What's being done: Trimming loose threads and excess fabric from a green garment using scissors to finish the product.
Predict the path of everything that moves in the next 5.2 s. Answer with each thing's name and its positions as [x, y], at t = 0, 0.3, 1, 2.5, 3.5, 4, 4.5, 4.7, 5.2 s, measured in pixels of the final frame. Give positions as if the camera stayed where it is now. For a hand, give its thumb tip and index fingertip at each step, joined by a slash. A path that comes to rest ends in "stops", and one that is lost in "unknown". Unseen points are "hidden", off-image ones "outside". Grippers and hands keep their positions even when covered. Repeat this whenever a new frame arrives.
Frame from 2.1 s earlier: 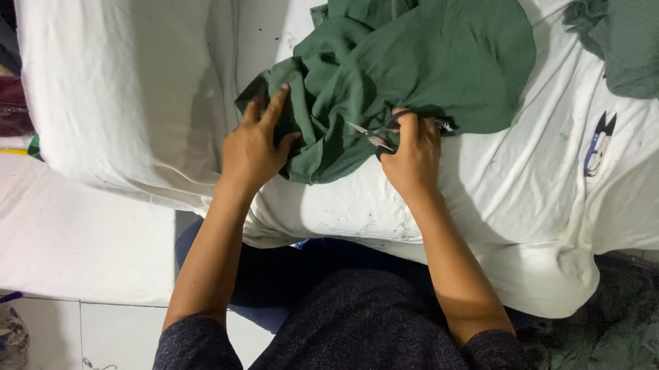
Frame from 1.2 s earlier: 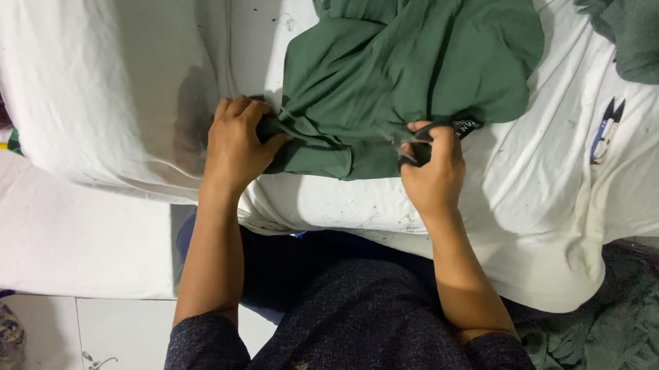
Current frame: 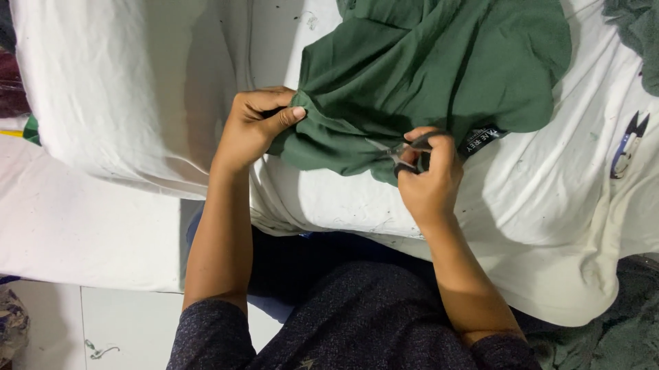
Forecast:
dark green garment: [424, 80] [422, 82] [421, 83] [413, 75] [447, 74] [476, 54] outside [402, 28] [396, 60]
black-handled scissors: [405, 151] [347, 185] [328, 171] [384, 155] [445, 157] [580, 44] outside [523, 105] [504, 126]
left hand: [311, 112]/[314, 104] [290, 99]/[290, 56] [294, 87]/[286, 71] [283, 84]/[277, 87] [364, 143]/[351, 88] outside unknown
right hand: [414, 145]/[411, 144] [365, 175]/[358, 163] [324, 162]/[337, 158] [359, 170]/[392, 128] [417, 156]/[446, 149] [562, 54]/[624, 17] outside [522, 110]/[547, 93] [503, 143]/[525, 123]

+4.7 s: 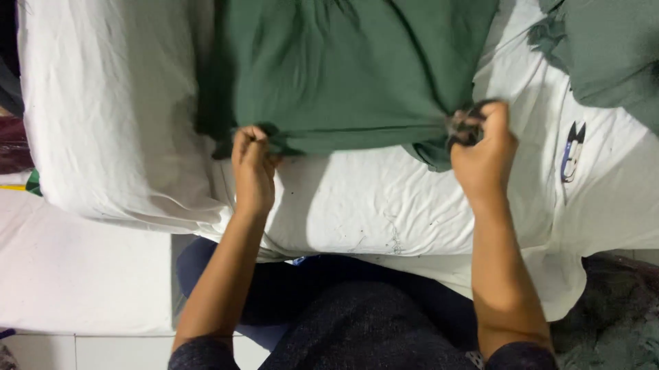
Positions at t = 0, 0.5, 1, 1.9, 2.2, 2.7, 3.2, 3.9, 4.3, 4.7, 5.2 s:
dark green garment: [350, 72] [354, 97] [360, 103] [352, 95] [354, 93] [365, 85] [366, 85] [362, 84] [371, 84] [372, 85] [387, 81]
black-handled scissors: [463, 125] [457, 145] [394, 170] [353, 184] [408, 170] [331, 158] [308, 109] [379, 181] [407, 210] [408, 171] [491, 133]
left hand: [265, 141]/[260, 136] [305, 180]/[288, 169] [327, 208]/[323, 182] [252, 174]/[245, 165] [268, 178]/[271, 150] [316, 205]/[336, 175] [325, 194]/[331, 177] [277, 140]/[277, 134] [268, 96]/[263, 94] [295, 164]/[296, 156] [291, 109]/[289, 94]
right hand: [465, 130]/[479, 114] [460, 160]/[473, 141] [391, 173]/[394, 161] [361, 180]/[360, 172] [409, 182]/[412, 162] [321, 166]/[337, 145] [304, 116]/[316, 95] [362, 173]/[365, 174] [392, 220]/[405, 202] [391, 181]/[414, 145] [471, 147]/[509, 122]

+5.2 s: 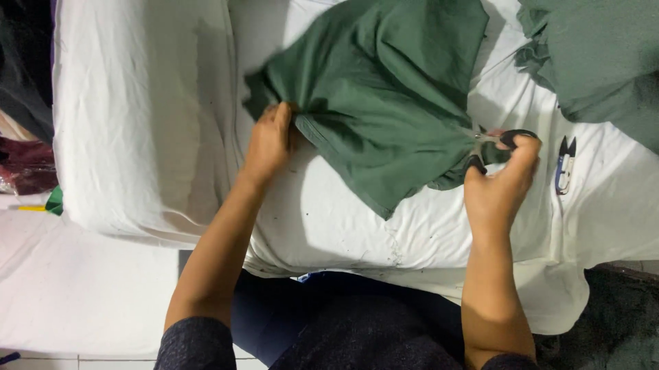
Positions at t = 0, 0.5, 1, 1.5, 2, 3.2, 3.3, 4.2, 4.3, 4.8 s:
dark green garment: [386, 101] [405, 93] [389, 33] [345, 120] [352, 131] [350, 125] [348, 124] [337, 134] [339, 138] [334, 135]
black-handled scissors: [486, 146] [416, 150] [412, 143] [408, 135] [364, 174] [351, 189] [364, 184] [377, 114] [381, 119] [369, 78]
left hand: [296, 128]/[295, 114] [291, 152]/[291, 130] outside [344, 210]/[353, 194] [271, 140]/[250, 131] [247, 138]/[258, 141] [253, 134]/[270, 142] [247, 137]/[265, 147] [255, 146]/[256, 165] [250, 132]/[260, 122]
right hand: [468, 160]/[502, 136] [413, 169]/[438, 151] [437, 72]/[462, 47] [392, 148]/[417, 124] [359, 184]/[379, 158] [334, 198]/[346, 178] [339, 188]/[357, 172] [383, 127]/[395, 102] [403, 136]/[401, 112] [360, 96]/[384, 65]

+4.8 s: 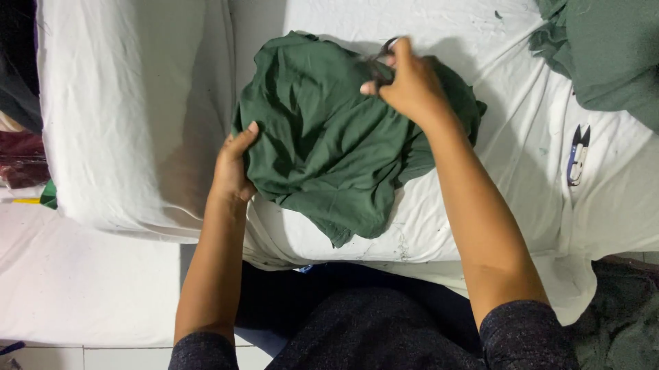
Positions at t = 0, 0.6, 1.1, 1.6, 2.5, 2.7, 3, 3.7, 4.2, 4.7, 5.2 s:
dark green garment: [345, 128] [334, 59] [340, 102] [340, 104] [349, 112] [346, 113] [352, 111] [365, 113] [381, 94] [357, 121] [359, 87]
black-handled scissors: [379, 66] [515, 10] [402, 131] [388, 106] [413, 66] [416, 68] [406, 56] [412, 175] [349, 119] [427, 84] [398, 1]
left hand: [255, 125]/[265, 114] [198, 73]/[187, 26] [271, 152]/[270, 121] [279, 164]/[290, 146] [302, 55]/[292, 33] [305, 59]/[301, 48] [307, 53]/[308, 65] [289, 86]/[296, 97] [299, 112]/[306, 121] [290, 139]/[286, 152] [287, 96]/[273, 82]
right hand: [369, 85]/[396, 51] [464, 28]/[498, 12] [376, 133]/[395, 120] [387, 115]/[405, 102] [422, 87]/[430, 60] [422, 87]/[433, 64] [390, 70]/[416, 52] [389, 179]/[397, 165] [335, 125]/[360, 110] [399, 106]/[431, 75] [391, 17]/[403, 5]

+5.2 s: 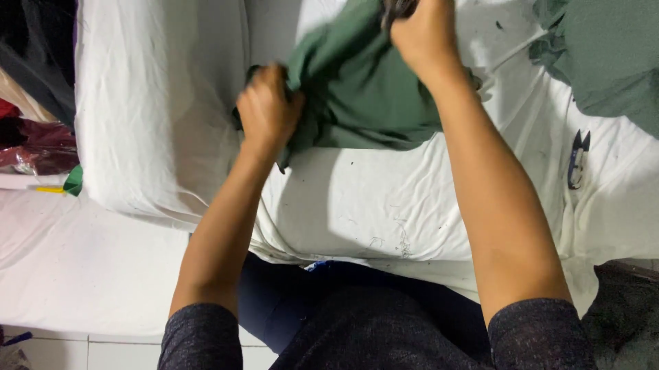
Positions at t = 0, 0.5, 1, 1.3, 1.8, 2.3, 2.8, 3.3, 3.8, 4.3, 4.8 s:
dark green garment: [360, 87] [348, 97] [337, 99] [334, 99] [334, 101] [334, 102] [331, 106] [332, 102] [334, 104] [333, 100] [338, 105]
black-handled scissors: [396, 8] [428, 111] [400, 148] [355, 123] [366, 127] [385, 124] [373, 133] [385, 130] [408, 118] [399, 110] [322, 82]
left hand: [293, 95]/[280, 81] [299, 152]/[314, 134] [323, 150]/[319, 147] [319, 144]/[325, 137] [326, 145]/[326, 136] [349, 186]/[338, 191] [340, 153]/[339, 157] [342, 169]/[331, 165] [325, 154]/[318, 153] [345, 170]/[341, 162] [362, 188]/[354, 164]
right hand: [391, 22]/[401, 11] [408, 123]/[434, 97] [367, 154]/[400, 118] [343, 132]/[363, 114] [349, 134]/[368, 122] [360, 134]/[382, 121] [351, 146]/[375, 136] [358, 142]/[383, 135] [387, 124]/[418, 117] [382, 116]/[408, 106] [333, 98]/[337, 79]

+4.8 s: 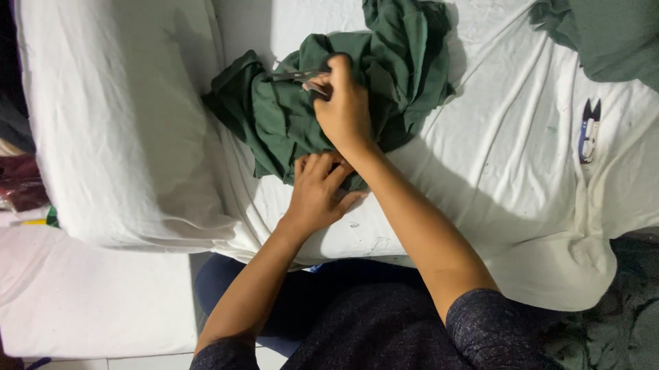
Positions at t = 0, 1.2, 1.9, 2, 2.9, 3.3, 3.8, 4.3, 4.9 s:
dark green garment: [329, 101] [324, 102] [331, 88] [333, 92] [329, 93] [341, 115] [334, 118] [334, 118] [330, 111]
black-handled scissors: [309, 78] [492, 57] [459, 124] [461, 142] [388, 2] [423, 147] [470, 225] [466, 208] [417, 220]
left hand: [364, 190]/[353, 164] [228, 43]/[216, 29] [336, 163]/[338, 163] [322, 172]/[325, 172] [310, 142]/[303, 122] [295, 140]/[293, 125] [397, 309]/[391, 310] [410, 290]/[414, 266] [325, 175]/[325, 177]
right hand: [323, 94]/[325, 73] [461, 72]/[508, 42] [435, 135]/[462, 117] [435, 148]/[458, 124] [388, 17]/[397, 2] [406, 167]/[417, 146] [419, 231]/[435, 206] [404, 216]/[409, 194] [410, 217]/[404, 222]

